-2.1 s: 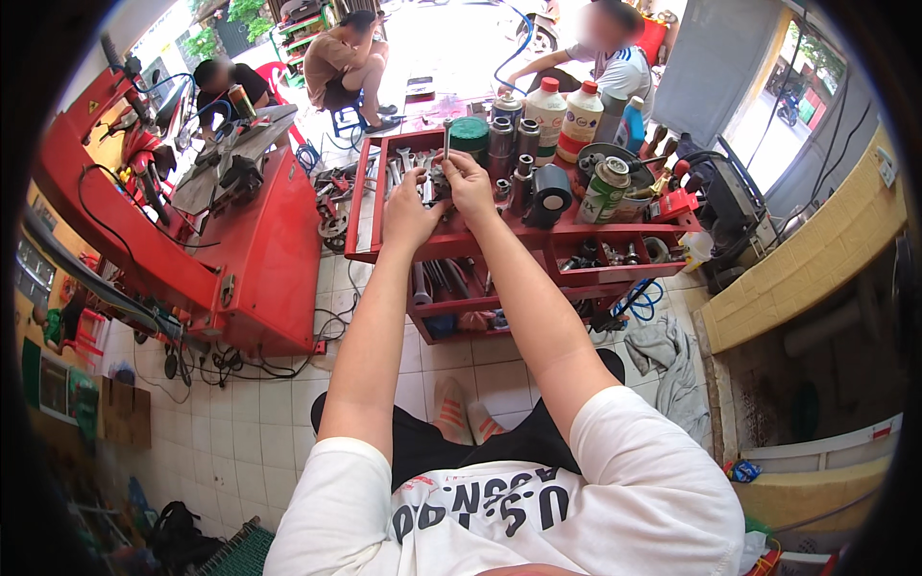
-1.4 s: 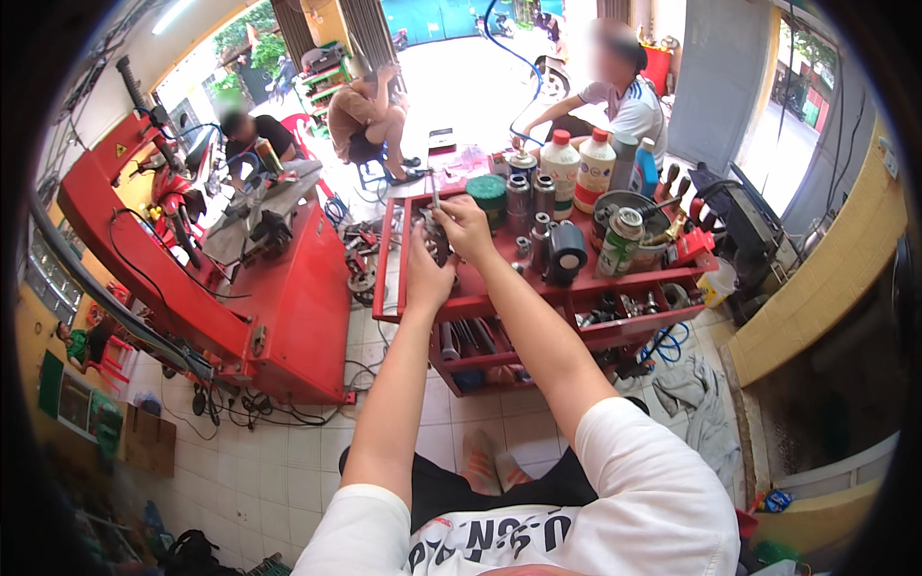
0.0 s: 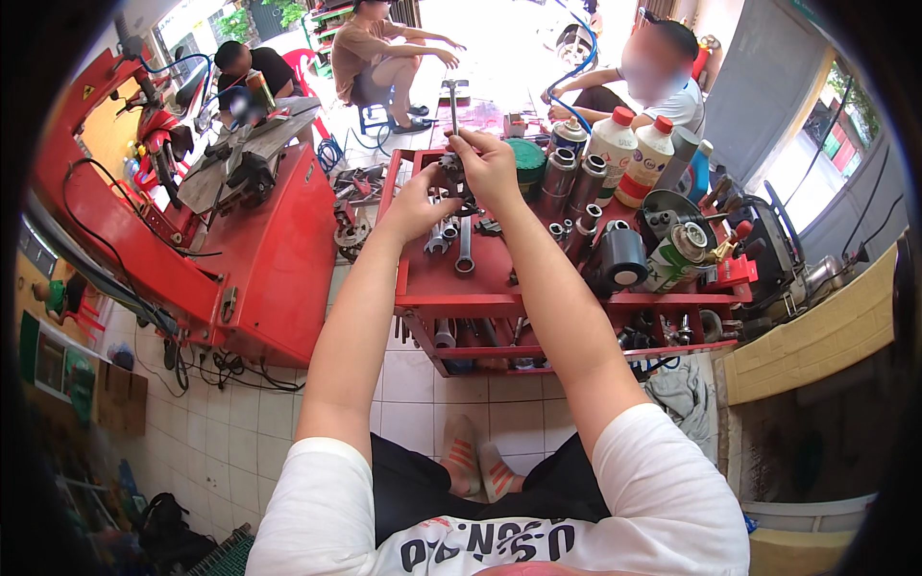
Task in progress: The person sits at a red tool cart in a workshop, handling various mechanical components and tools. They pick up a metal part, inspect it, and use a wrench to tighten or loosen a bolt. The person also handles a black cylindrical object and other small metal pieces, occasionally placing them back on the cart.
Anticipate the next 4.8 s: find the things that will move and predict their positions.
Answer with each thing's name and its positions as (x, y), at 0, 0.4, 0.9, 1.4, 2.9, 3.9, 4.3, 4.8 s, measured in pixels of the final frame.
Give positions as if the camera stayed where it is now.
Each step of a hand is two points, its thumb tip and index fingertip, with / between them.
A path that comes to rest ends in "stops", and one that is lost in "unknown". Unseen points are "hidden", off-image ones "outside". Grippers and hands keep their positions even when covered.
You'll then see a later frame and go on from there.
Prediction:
left hand: (455, 196)/(454, 174) (436, 181)/(432, 169) (448, 178)/(433, 154) (422, 155)/(408, 149) (430, 162)/(417, 155) (445, 174)/(417, 153) (433, 164)/(411, 152) (438, 167)/(413, 151)

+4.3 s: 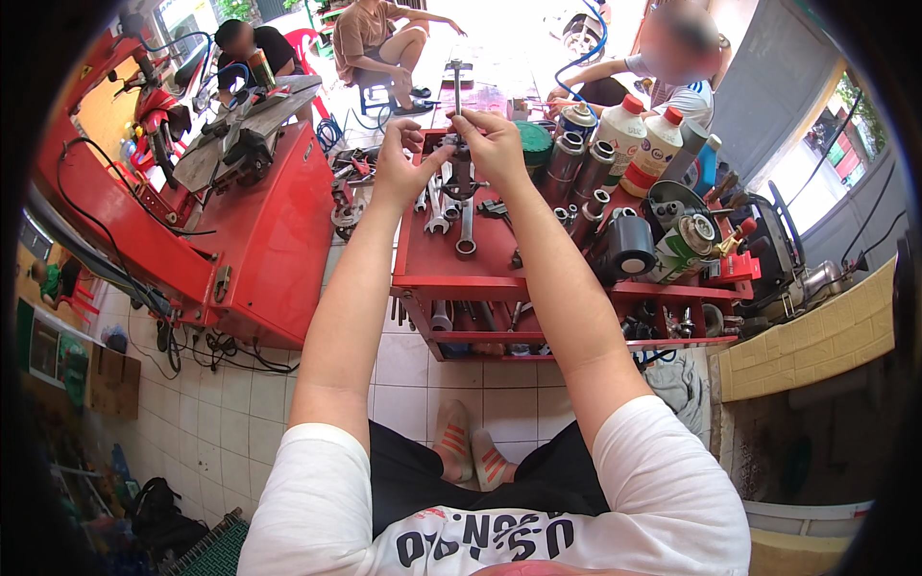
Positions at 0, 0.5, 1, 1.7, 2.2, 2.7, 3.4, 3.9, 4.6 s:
left hand: (437, 142)/(413, 129) (441, 145)/(416, 128) (445, 153)/(417, 128) (450, 158)/(416, 128) (403, 144)/(392, 128) (448, 153)/(416, 129) (413, 138)/(403, 129) (451, 154)/(436, 132) (417, 143)/(403, 129)

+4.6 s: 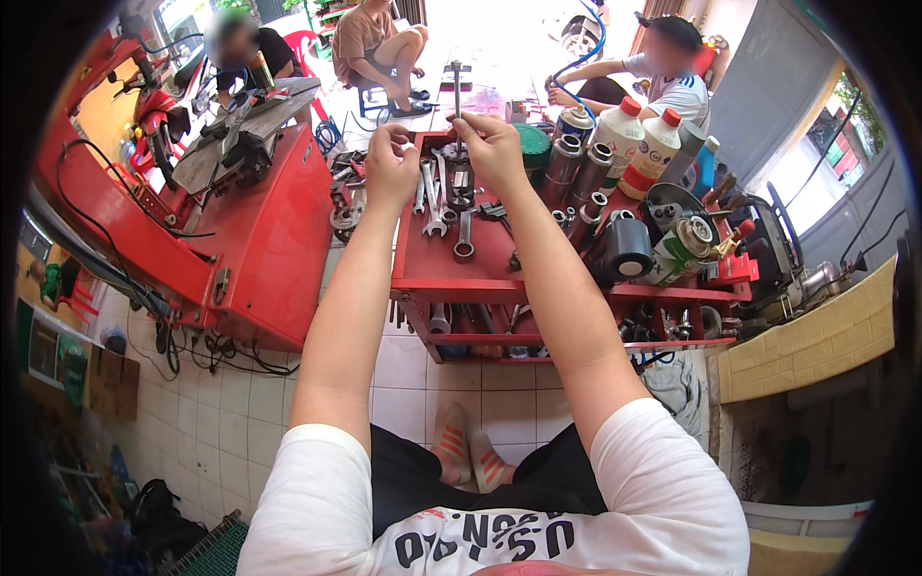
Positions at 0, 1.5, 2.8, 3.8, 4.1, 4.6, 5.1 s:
left hand: (417, 146)/(404, 132) (434, 143)/(413, 133) (439, 149)/(415, 134) (457, 162)/(425, 136) (426, 148)/(408, 132) (421, 145)/(401, 133) (463, 172)/(424, 136)

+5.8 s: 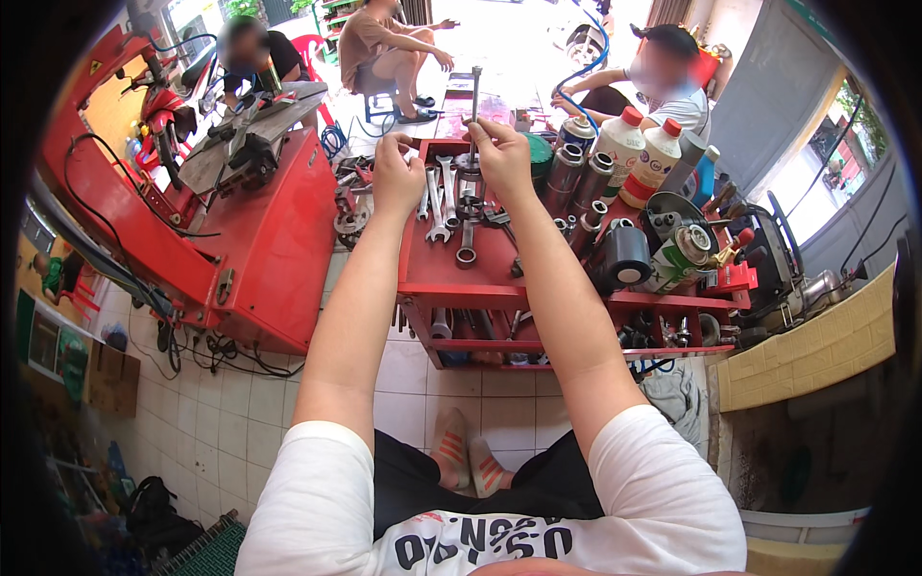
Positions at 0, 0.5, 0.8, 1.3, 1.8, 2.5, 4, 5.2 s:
left hand: (416, 157)/(407, 141) (452, 159)/(424, 144) (464, 172)/(428, 145) (446, 159)/(421, 143) (437, 147)/(416, 143) (464, 173)/(433, 146) (429, 154)/(415, 142) (465, 173)/(434, 146)

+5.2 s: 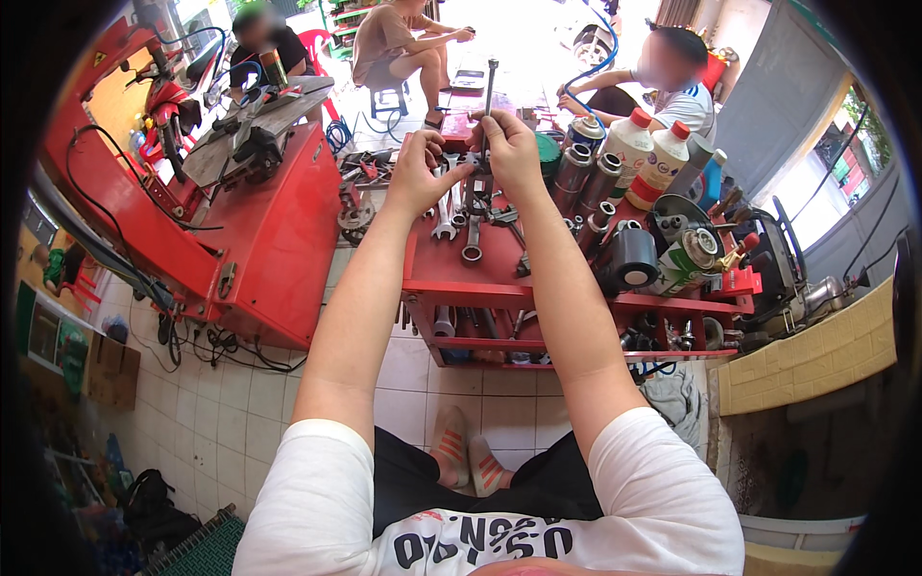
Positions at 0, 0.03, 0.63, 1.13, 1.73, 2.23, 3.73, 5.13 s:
left hand: (471, 171)/(440, 143) (470, 170)/(440, 143) (465, 162)/(439, 144) (451, 150)/(432, 141) (458, 157)/(432, 140) (444, 151)/(427, 138) (443, 150)/(424, 138) (470, 168)/(440, 145)
right hand: (485, 120)/(472, 120) (485, 120)/(472, 119) (483, 120)/(471, 112) (488, 117)/(480, 106) stops

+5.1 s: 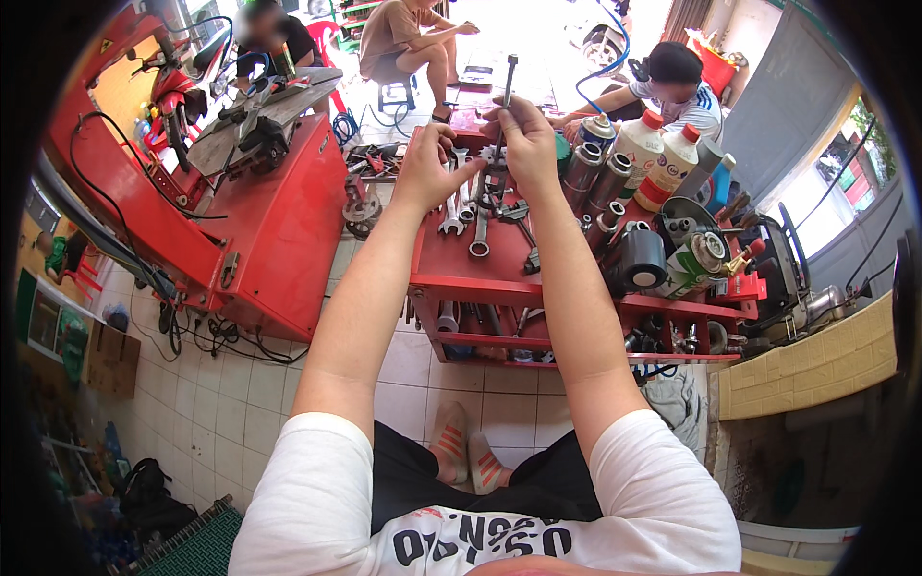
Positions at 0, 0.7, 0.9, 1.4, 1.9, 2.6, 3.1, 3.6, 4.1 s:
long steel bolt: (504, 107) (499, 106) (498, 104) (502, 103) (505, 98) (507, 99) (523, 97) (510, 115) (509, 149)
left hand: (480, 162)/(450, 138) (481, 168)/(453, 143) (480, 166)/(455, 140) (479, 164)/(455, 140) (474, 156)/(450, 137) (476, 159)/(455, 137) (490, 173)/(474, 137) (475, 165)/(467, 147) (471, 163)/(465, 148)
right hand: (502, 112)/(494, 99) (495, 114)/(487, 102) (494, 114)/(488, 101) (497, 113)/(492, 100) (500, 108)/(495, 93) (504, 106)/(499, 89) (520, 101)/(514, 87) (508, 107)/(499, 103) (504, 107)/(498, 106)

